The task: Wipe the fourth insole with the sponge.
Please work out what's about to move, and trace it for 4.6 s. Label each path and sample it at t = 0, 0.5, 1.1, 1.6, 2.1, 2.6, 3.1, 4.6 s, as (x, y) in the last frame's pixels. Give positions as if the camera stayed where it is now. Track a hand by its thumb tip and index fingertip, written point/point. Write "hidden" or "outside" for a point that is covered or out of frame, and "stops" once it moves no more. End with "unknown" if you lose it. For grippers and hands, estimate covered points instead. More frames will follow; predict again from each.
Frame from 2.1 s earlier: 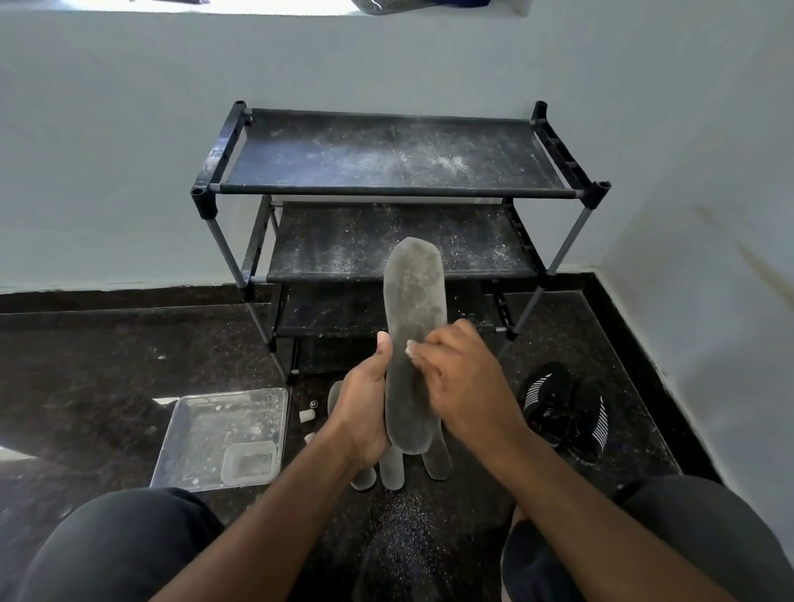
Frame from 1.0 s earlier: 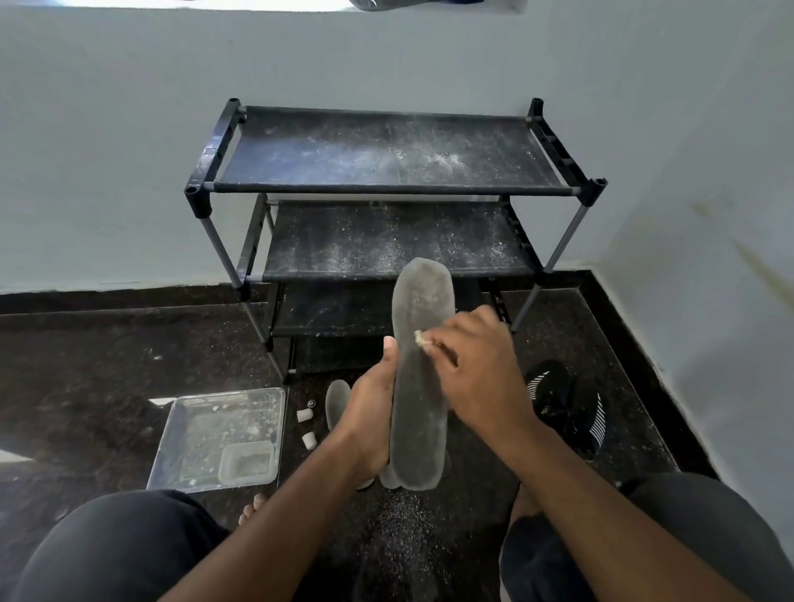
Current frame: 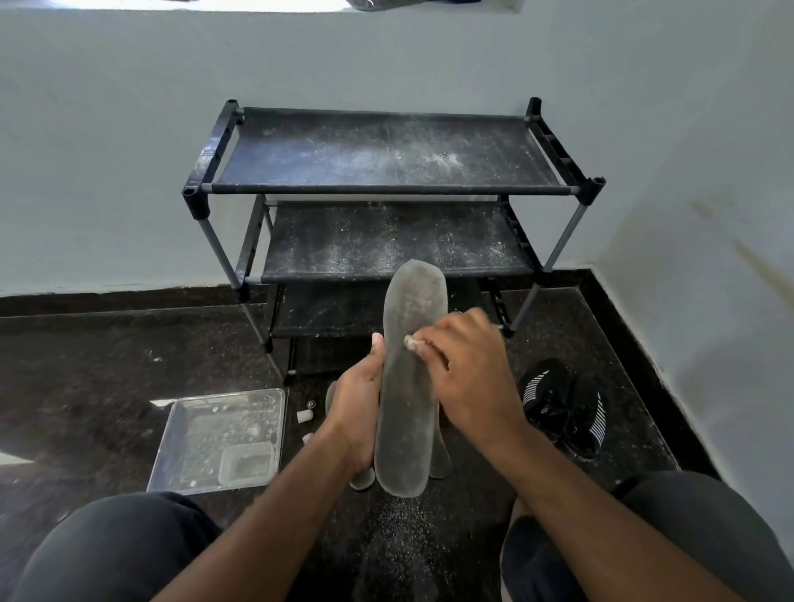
grey insole: (408, 377) (398, 409) (392, 406) (381, 392) (374, 384) (391, 396) (419, 391) (396, 345)
small beige sponge: (412, 343) (394, 376) (401, 378) (395, 378) (396, 375) (389, 380) (419, 338) (427, 347)
left hand: (382, 335)/(427, 355) (369, 322)/(411, 348) (358, 327)/(423, 352) (332, 320)/(399, 334) (320, 318)/(394, 333) (358, 323)/(411, 348) (396, 339)/(445, 359) (375, 341)/(412, 352)
right hand: (420, 340)/(413, 341) (396, 377)/(392, 375) (403, 376)/(403, 379) (396, 379)/(396, 382) (390, 374)/(398, 375) (386, 378)/(386, 385) (417, 341)/(417, 341) (423, 345)/(434, 352)

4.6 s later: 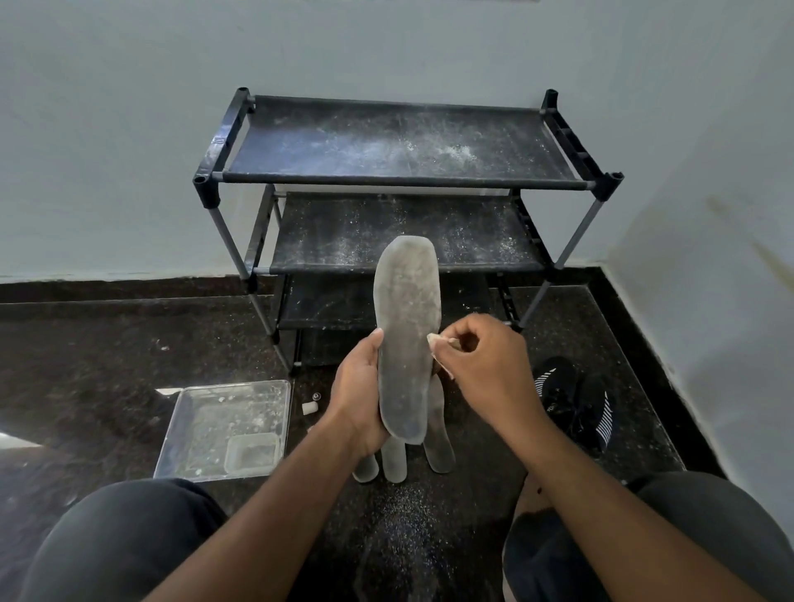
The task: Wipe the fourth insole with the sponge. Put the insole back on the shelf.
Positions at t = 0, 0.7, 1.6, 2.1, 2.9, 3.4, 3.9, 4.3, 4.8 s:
grey insole: (406, 339) (446, 400) (475, 421) (458, 409) stops
small beige sponge: (438, 341) (474, 407) (489, 435) (475, 408) (290, 431) (253, 450) (254, 453) stops
left hand: (385, 335)/(422, 346) (425, 401)/(452, 414) (458, 403)/(465, 418) (428, 394)/(434, 402) (242, 446)/(253, 444) (231, 463)/(237, 458) (252, 450)/(260, 446) (295, 411)/(299, 419) (341, 427)/(329, 431)
right hand: (434, 340)/(445, 347) (467, 404)/(470, 403) (481, 425)/(490, 432) (476, 404)/(473, 403) (285, 425)/(282, 426) (253, 448)/(251, 449) (273, 436)/(268, 439) (376, 404)/(368, 409) (404, 415)/(408, 421)

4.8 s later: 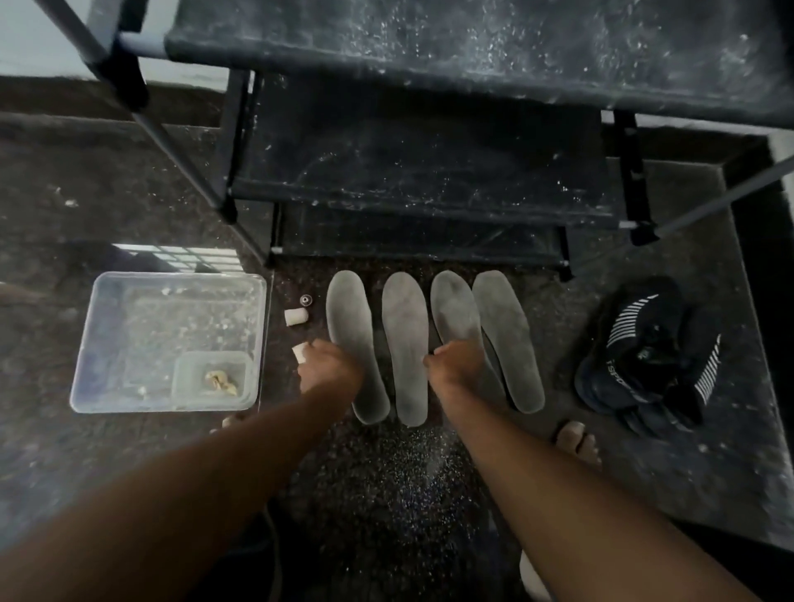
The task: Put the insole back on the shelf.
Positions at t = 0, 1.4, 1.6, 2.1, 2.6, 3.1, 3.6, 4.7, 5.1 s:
light grey insole: (407, 348) (454, 357) (484, 362) (537, 114) (463, 62) outside outside hidden hidden
light grey insole: (355, 341) (359, 336) (354, 326) (323, 113) (305, 25) outside outside hidden hidden
left hand: (341, 353)/(324, 353) (351, 401)/(351, 392) (358, 408)/(355, 391) (305, 183)/(300, 176) (314, 74)/(311, 109) (310, 109)/(330, 147) (316, 49)/(335, 104) (462, 373)/(443, 374) (465, 359)/(438, 367)
right hand: (431, 342)/(435, 348) (469, 382)/(467, 382) (512, 403)/(512, 405) (575, 162)/(580, 172) (494, 76)/(488, 103) (470, 152)/(472, 169) (455, 72)/(441, 108) (536, 363)/(546, 365) (521, 354)/(534, 350)

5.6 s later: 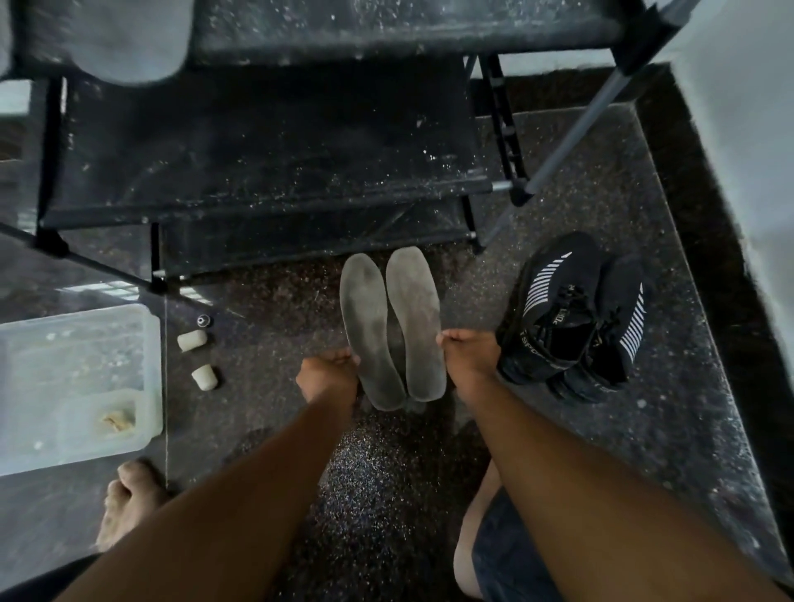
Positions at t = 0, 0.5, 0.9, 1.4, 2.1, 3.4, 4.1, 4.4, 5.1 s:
grey insole: (417, 323) (404, 335) (399, 347) (423, 289) (545, 172) outside outside outside outside
stained grey insole: (370, 331) (348, 326) (332, 341) (324, 275) (327, 244) (331, 62) outside outside outside
left hand: (357, 360)/(353, 354) (332, 359)/(326, 352) (322, 372)/(315, 366) (298, 325)/(292, 312) (279, 315)/(273, 297) (283, 28)/(280, 116) (310, 63)/(318, 100) (296, 76)/(317, 108) (294, 41)/(300, 67)
right hand: (440, 338)/(441, 334) (431, 330)/(433, 320) (430, 359)/(435, 342) (456, 312)/(459, 284) (555, 235)/(546, 189) (530, 5)/(525, 52) (475, 38)/(467, 78) (507, 100)/(489, 125) (507, 33)/(492, 68)

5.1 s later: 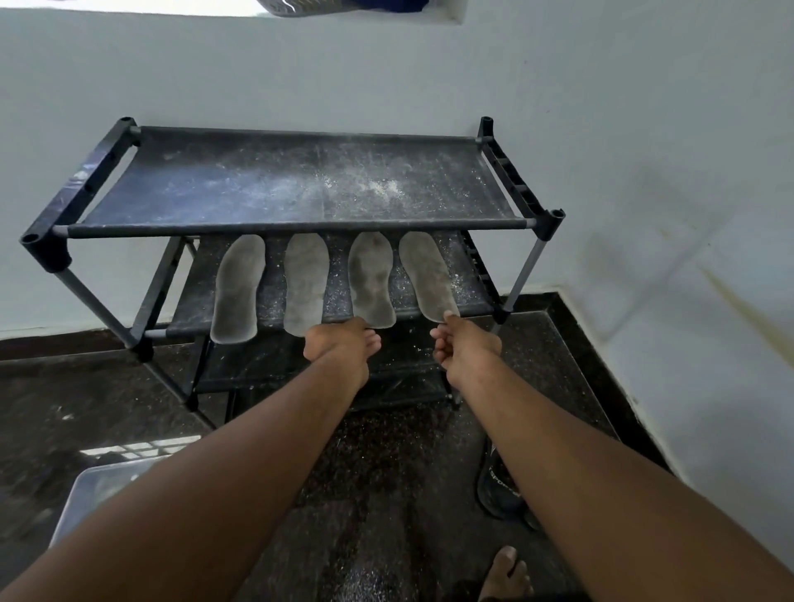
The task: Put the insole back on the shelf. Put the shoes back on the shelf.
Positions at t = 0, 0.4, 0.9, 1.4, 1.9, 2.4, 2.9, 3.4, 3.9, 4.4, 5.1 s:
black sneaker with white stripes: (499, 482) (499, 482) (499, 482) (533, 436) (523, 438) (573, 395) outside outside (254, 118) (273, 135) (289, 161)
black sneaker with white stripes: (552, 514) (552, 514) (552, 514) (580, 454) (573, 455) (637, 422) outside outside (352, 86) (346, 118) (361, 160)
left hand: (365, 321)/(363, 325) (375, 333)/(376, 333) (456, 398)/(459, 392) (548, 499)/(532, 484) (524, 496)/(525, 496) (574, 442)/(589, 438) (751, 262)/(793, 272) (426, 103)/(463, 89) (254, 154)/(288, 159) (272, 177)/(302, 172) (99, 231)/(103, 253)
right hand: (443, 317)/(439, 327) (447, 330)/(443, 328) (505, 366)/(502, 376) (554, 499)/(557, 507) (552, 497)/(547, 497) (608, 465)/(602, 462) (761, 323)/(772, 315) (526, 146)/(519, 139) (365, 160)/(346, 170) (368, 174)/(347, 184) (205, 219)/(178, 206)

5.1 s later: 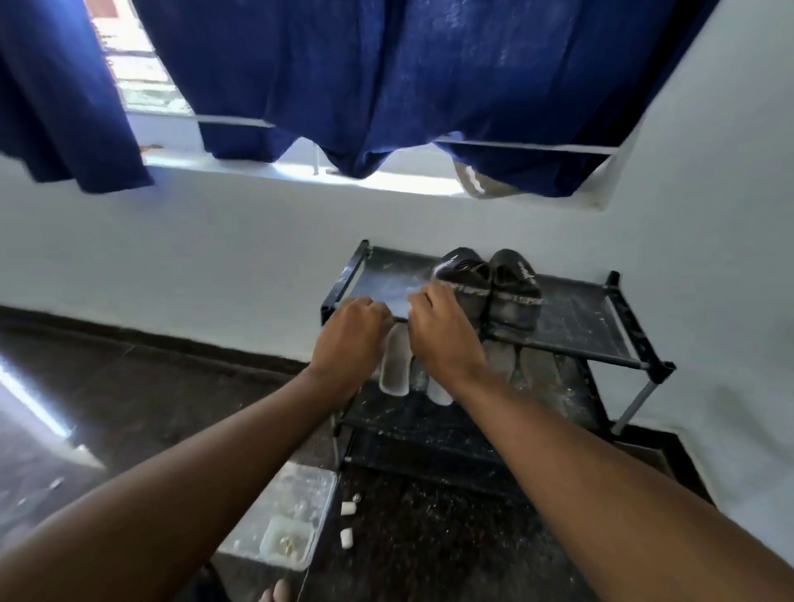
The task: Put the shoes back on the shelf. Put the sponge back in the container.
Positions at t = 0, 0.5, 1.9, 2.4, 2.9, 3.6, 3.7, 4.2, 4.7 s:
small white cylinder: (349, 508) (349, 508) (349, 508) (349, 508) (342, 506) (326, 485) (318, 495) hidden hidden
small white cylinder: (346, 537) (346, 537) (308, 505) (313, 521) (313, 521) (313, 521) (313, 521) (313, 521) hidden
left hand: (379, 320)/(377, 331) (295, 473)/(297, 471) (294, 506)/(302, 499) (290, 507)/(303, 504) (310, 503)/(316, 495) (304, 499)/(308, 493) (299, 496)/(305, 490) (302, 500)/(312, 493) (307, 495)/(314, 483)
right hand: (427, 323)/(417, 314) (357, 447)/(354, 449) (308, 504)/(306, 488) (305, 507)/(306, 505) (343, 499)/(341, 496) (328, 490)/(329, 475) (321, 492)/(318, 482) (319, 498)/(317, 498) (355, 501)/(354, 492)

